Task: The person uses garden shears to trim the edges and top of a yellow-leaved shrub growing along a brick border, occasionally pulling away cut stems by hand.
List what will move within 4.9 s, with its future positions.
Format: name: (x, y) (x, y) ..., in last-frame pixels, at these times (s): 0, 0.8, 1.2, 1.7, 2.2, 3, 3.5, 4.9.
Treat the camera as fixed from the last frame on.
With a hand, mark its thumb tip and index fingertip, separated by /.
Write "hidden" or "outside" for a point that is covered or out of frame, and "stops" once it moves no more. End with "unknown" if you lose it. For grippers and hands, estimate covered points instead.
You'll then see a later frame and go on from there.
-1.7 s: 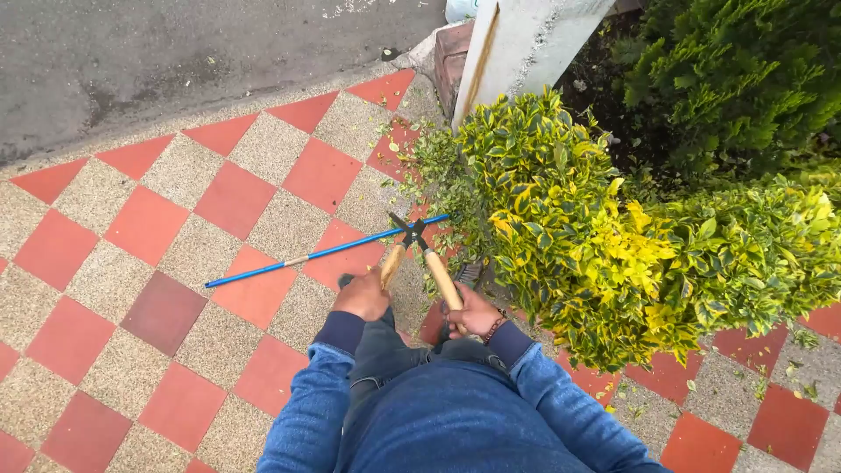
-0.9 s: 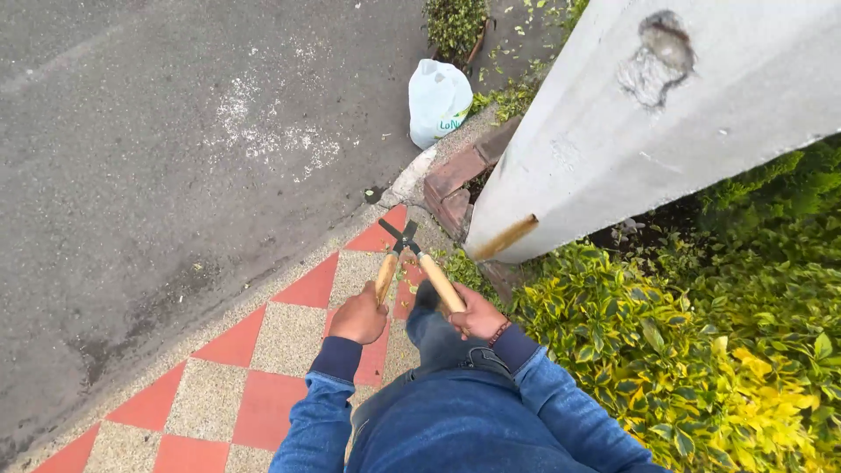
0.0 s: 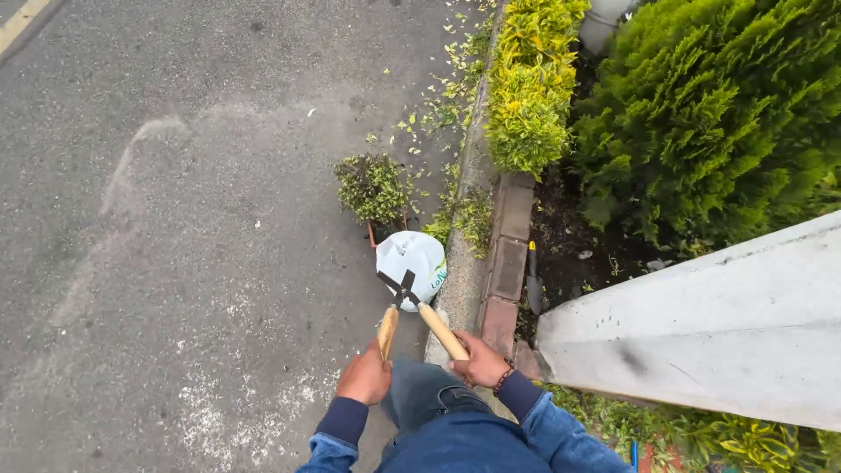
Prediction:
wooden-handled garden shears: (402, 294) (307, 86) (321, 35) outside outside outside outside outside
left hand: (389, 362)/(378, 349) (241, 99)/(257, 94) (263, 24)/(284, 25) outside outside outside outside outside
right hand: (450, 366)/(451, 331) (288, 158)/(316, 151) (282, 82)/(312, 91) outside/(368, 5) outside (488, 7)/(489, 15) outside/(481, 7) outside

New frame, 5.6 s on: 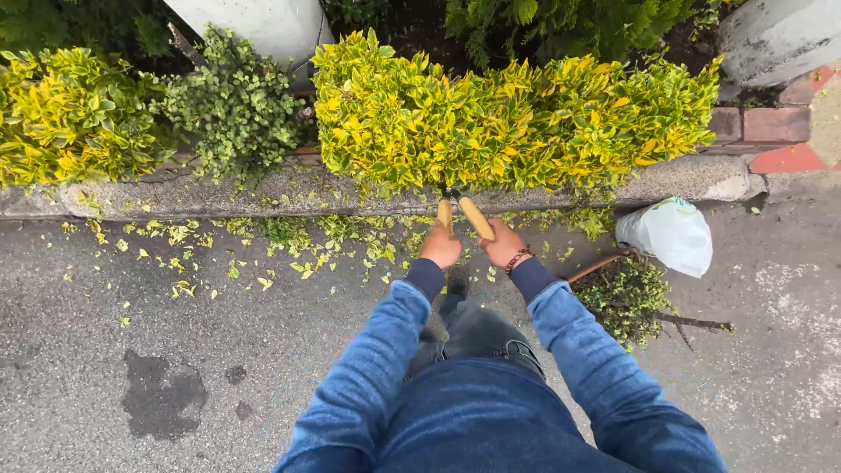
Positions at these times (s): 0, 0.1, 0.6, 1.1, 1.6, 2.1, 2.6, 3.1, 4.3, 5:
wooden-handled garden shears: (451, 196) (453, 203) (471, 199) (458, 206) (403, 192) (360, 227) (234, 292) (206, 288) (82, 257) outside
left hand: (454, 242)/(436, 221) (448, 249)/(433, 226) (423, 240)/(426, 225) (429, 256)/(419, 230) (414, 243)/(393, 223) (348, 292)/(341, 265) (209, 357)/(214, 331) (170, 341)/(186, 328) (11, 292)/(42, 270) outside
right hand: (475, 242)/(485, 222) (482, 252)/(491, 232) (549, 235)/(544, 219) (515, 245)/(512, 227) (437, 238)/(444, 220) (421, 273)/(423, 248) (292, 321)/(303, 300) (261, 320)/(275, 300) (144, 283)/(167, 265) (59, 271)/(80, 252)

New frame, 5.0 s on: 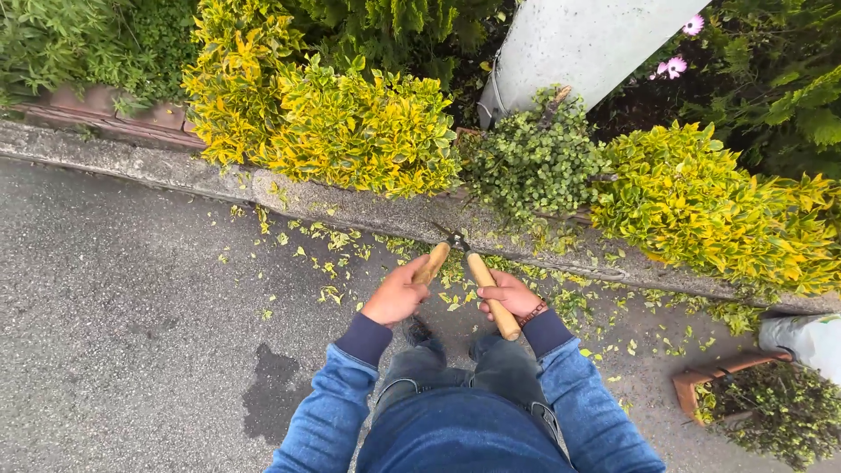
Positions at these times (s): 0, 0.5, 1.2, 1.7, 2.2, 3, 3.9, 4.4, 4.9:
wooden-handled garden shears: (456, 240) (425, 217) (460, 189) (467, 128) (473, 120) (470, 118) (485, 103) (482, 114) (468, 113)
left hand: (427, 292)/(425, 257) (369, 262)/(369, 234) (413, 262)/(436, 256) (495, 235)/(491, 228) (537, 199)/(519, 202) (531, 186)/(518, 185) (553, 130)/(544, 143) (555, 161)/(545, 172) (528, 160)/(522, 167)
right hand: (477, 293)/(475, 275) (463, 276)/(456, 251) (539, 167)/(527, 167) (511, 59)/(510, 61) (530, 50)/(522, 68) (519, 70)/(515, 83) (542, 67)/(535, 77) (542, 43)/(543, 54) (530, 52)/(530, 61)

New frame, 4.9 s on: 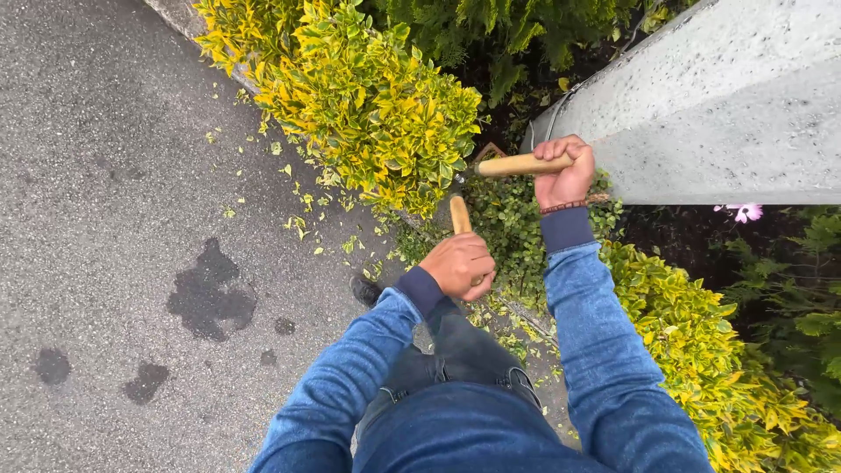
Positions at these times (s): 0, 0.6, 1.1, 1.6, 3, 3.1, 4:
wooden-handled garden shears: (461, 180) (450, 187) (456, 193) (457, 194) (437, 217) (433, 221) (333, 221)
left hand: (491, 273)/(483, 274) (487, 265)/(476, 263) (490, 283)/(479, 286) (506, 239)/(505, 236) (453, 321)/(447, 321) (434, 326)/(432, 327) (166, 146)/(186, 146)
right hand: (569, 149)/(564, 157) (519, 189)/(515, 196) (527, 185)/(522, 193) (513, 187)/(509, 192) (524, 227)/(518, 232) (519, 246)/(514, 250) (459, 327)/(444, 327)

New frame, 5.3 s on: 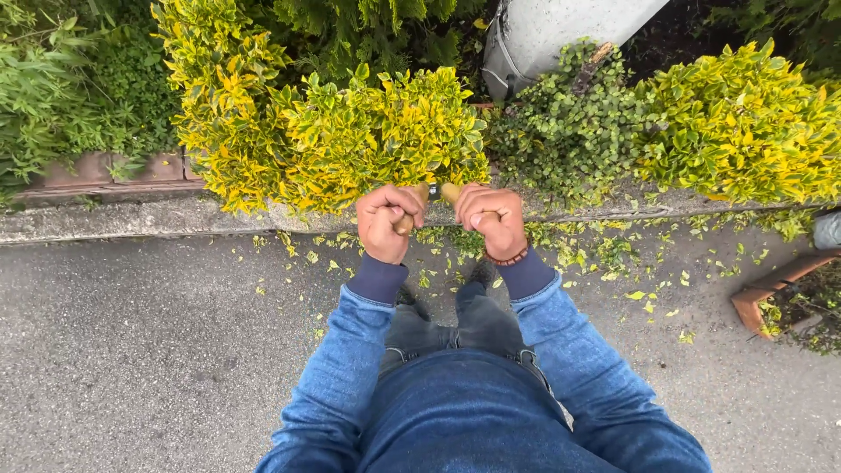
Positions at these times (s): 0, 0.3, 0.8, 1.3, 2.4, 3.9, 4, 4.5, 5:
wooden-handled garden shears: (434, 192) (418, 188) (406, 184) (380, 195) (279, 206) (210, 219) (206, 215) (223, 248) (227, 233)
left hand: (407, 213)/(417, 214) (294, 216)/(305, 216) (300, 212)/(311, 210) (294, 228)/(307, 233) (267, 248)/(277, 244) (127, 247)/(138, 250) (169, 249)/(180, 250) (181, 288)/(200, 255) (191, 301)/(212, 257)
right hand: (470, 217)/(467, 233) (549, 199)/(540, 211) (506, 216)/(507, 221) (464, 228)/(467, 234) (339, 239)/(347, 244) (294, 255)/(299, 259) (244, 252)/(254, 259) (245, 285)/(256, 288) (303, 301)/(312, 263)

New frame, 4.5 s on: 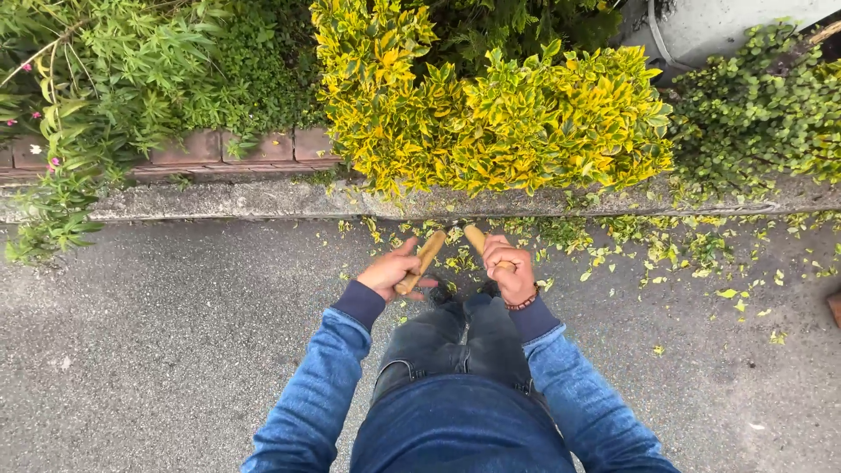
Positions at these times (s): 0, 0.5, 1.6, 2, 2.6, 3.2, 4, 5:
wooden-handled garden shears: (455, 233) (458, 217) (475, 200) (471, 193) (475, 199) (475, 210) (486, 255) (530, 245)
left hand: (420, 272)/(411, 240) (435, 286)/(429, 242) (438, 256)/(434, 224) (469, 238)/(459, 211) (411, 250)/(428, 222) (445, 260)/(440, 232) (418, 302)/(436, 273) (474, 292)/(485, 261)
right hand: (486, 271)/(492, 275) (530, 290)/(519, 251) (526, 239)/(517, 224) (485, 229)/(491, 217) (546, 235)/(530, 219) (515, 247)/(514, 231) (544, 297)/(537, 276) (581, 282)/(573, 261)

